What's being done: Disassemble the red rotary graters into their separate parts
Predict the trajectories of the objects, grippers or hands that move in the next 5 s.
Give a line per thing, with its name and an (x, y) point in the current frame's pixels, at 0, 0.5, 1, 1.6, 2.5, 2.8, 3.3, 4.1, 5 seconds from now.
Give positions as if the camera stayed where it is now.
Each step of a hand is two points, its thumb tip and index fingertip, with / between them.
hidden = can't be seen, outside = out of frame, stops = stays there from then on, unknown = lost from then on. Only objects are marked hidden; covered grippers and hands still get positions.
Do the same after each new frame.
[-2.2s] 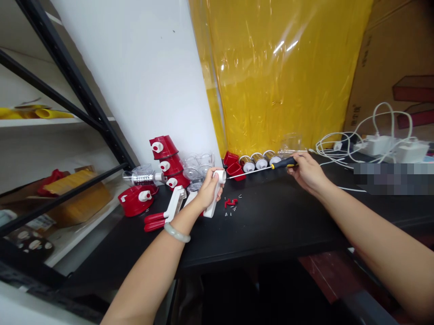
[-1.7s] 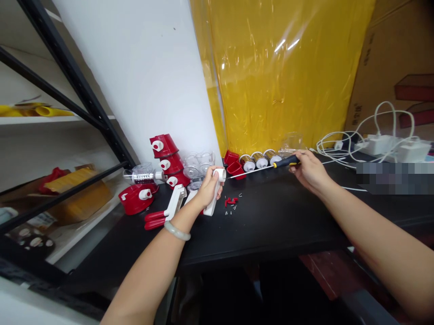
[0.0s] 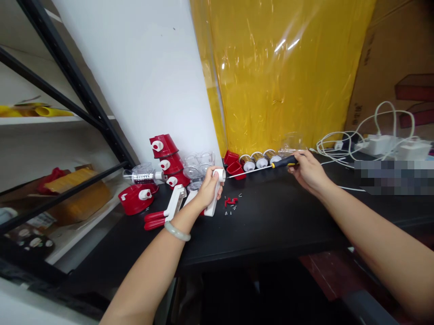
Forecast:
black and yellow screwdriver: (272, 166) (270, 165) (269, 167) (267, 168) (259, 177) (260, 180) (268, 165) (231, 167) (231, 169)
white crank handle with red grip: (214, 192) (214, 192) (212, 192) (211, 189) (207, 186) (207, 185) (212, 189) (218, 192) (219, 195)
left hand: (220, 172)/(222, 171) (219, 171)/(221, 170) (217, 170)/(218, 170) (213, 168)/(214, 167) (205, 163)/(207, 163) (206, 164)/(207, 163) (216, 170)/(218, 167) (223, 176)/(225, 170) (225, 174)/(227, 173)
right hand: (292, 152)/(296, 155) (292, 157)/(296, 153) (290, 152)/(291, 164) (287, 161)/(290, 161) (273, 185)/(267, 179) (272, 192)/(270, 186) (270, 179)/(277, 178) (229, 181)/(230, 178) (231, 180)/(232, 181)

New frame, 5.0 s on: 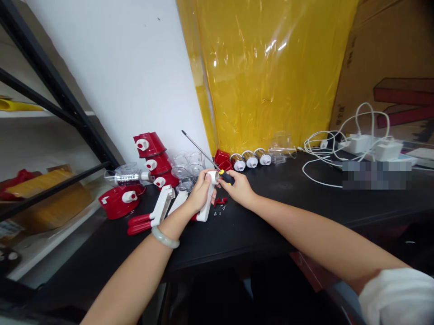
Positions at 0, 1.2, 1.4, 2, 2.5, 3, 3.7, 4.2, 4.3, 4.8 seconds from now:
black and yellow screwdriver: (220, 170) (222, 168) (223, 168) (224, 167) (227, 169) (223, 171) (223, 173) (227, 171) (228, 173) (227, 169)
white crank handle with red grip: (207, 197) (209, 197) (209, 197) (209, 197) (209, 195) (209, 195) (208, 197) (199, 191) (197, 190) (196, 188)
left hand: (212, 174)/(215, 174) (212, 172)/(215, 177) (213, 173)/(214, 177) (214, 174)/(215, 176) (216, 178)/(216, 172) (218, 180)/(217, 172) (218, 181)/(217, 174) (203, 169)/(203, 172) (199, 167)/(200, 171) (197, 166)/(198, 170)
right hand: (219, 181)/(220, 181) (218, 180)/(220, 181) (218, 180)/(220, 181) (218, 179)/(221, 181) (219, 176)/(222, 182) (216, 179)/(221, 185) (217, 182)/(221, 185) (225, 181)/(229, 182) (226, 184)/(229, 184) (227, 171)/(227, 181)

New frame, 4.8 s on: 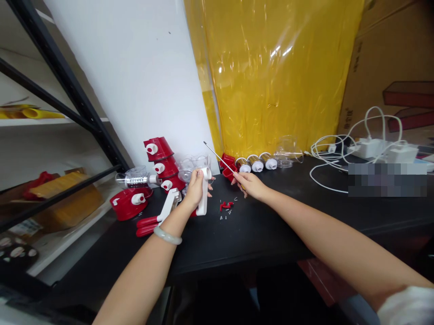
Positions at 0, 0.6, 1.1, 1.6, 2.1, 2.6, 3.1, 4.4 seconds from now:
black and yellow screwdriver: (234, 173) (235, 173) (234, 175) (234, 175) (233, 175) (234, 175) (233, 169) (244, 169)
white crank handle with red grip: (203, 191) (189, 183) (190, 183) (189, 183) (189, 183) (186, 182) (184, 183) (194, 186)
left hand: (205, 170)/(205, 174) (172, 171)/(184, 162) (171, 173)/(181, 163) (170, 173)/(180, 162) (170, 173)/(181, 162) (174, 173)/(179, 162) (175, 174)/(177, 162) (192, 172)/(194, 166)
right hand: (234, 175)/(234, 186) (239, 178)/(238, 172) (237, 180)/(236, 174) (237, 180)/(236, 174) (237, 181)/(236, 175) (238, 179)/(236, 172) (250, 149)/(247, 160) (265, 155)/(269, 168)

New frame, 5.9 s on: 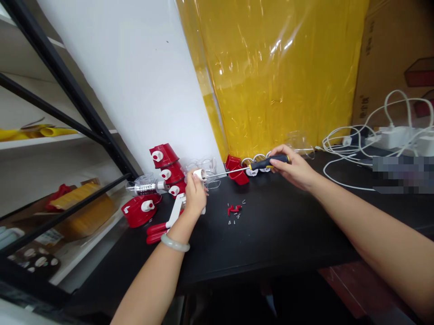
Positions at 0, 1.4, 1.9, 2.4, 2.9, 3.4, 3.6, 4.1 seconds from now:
right hand: (269, 160)/(271, 157) (272, 153)/(274, 167) (273, 153)/(271, 165) (276, 150)/(272, 163) (274, 156)/(270, 162) (276, 154)/(272, 158) (270, 160)/(273, 154) (270, 161)/(273, 155)

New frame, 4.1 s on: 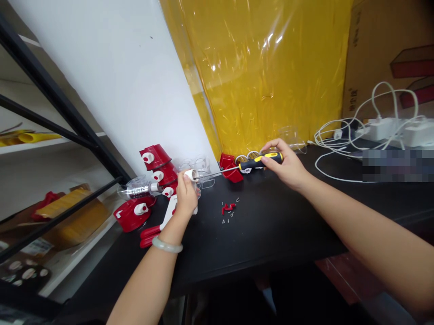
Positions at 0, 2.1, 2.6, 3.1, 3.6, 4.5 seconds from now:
right hand: (259, 160)/(263, 153) (269, 151)/(263, 152) (267, 149)/(262, 155) (263, 153)/(261, 157) (265, 151)/(262, 156) (261, 153)/(264, 156)

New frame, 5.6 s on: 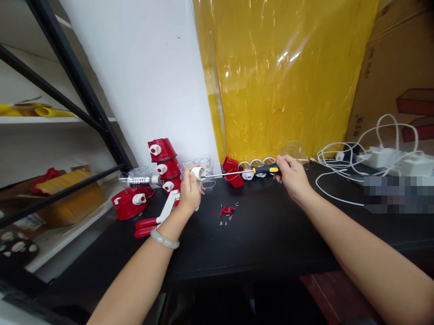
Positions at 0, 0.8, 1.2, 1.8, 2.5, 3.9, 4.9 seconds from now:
black and yellow screwdriver: (252, 171) (265, 173) (265, 173) (265, 174) (267, 173) (258, 188) (259, 188)
white crank handle with red grip: (196, 186) (198, 185) (206, 188) (210, 191) (213, 194) (212, 190) (218, 190)
left hand: (193, 173)/(199, 167) (214, 180)/(200, 167) (221, 191)/(214, 173) (222, 194)/(219, 177) (223, 198)/(224, 184) (216, 185)/(216, 171) (224, 198)/(221, 177)
right hand: (275, 156)/(277, 165) (288, 156)/(289, 162) (288, 157)/(288, 162) (286, 158)/(286, 163) (289, 157)/(289, 162) (269, 188)/(271, 184) (224, 186)/(225, 194)

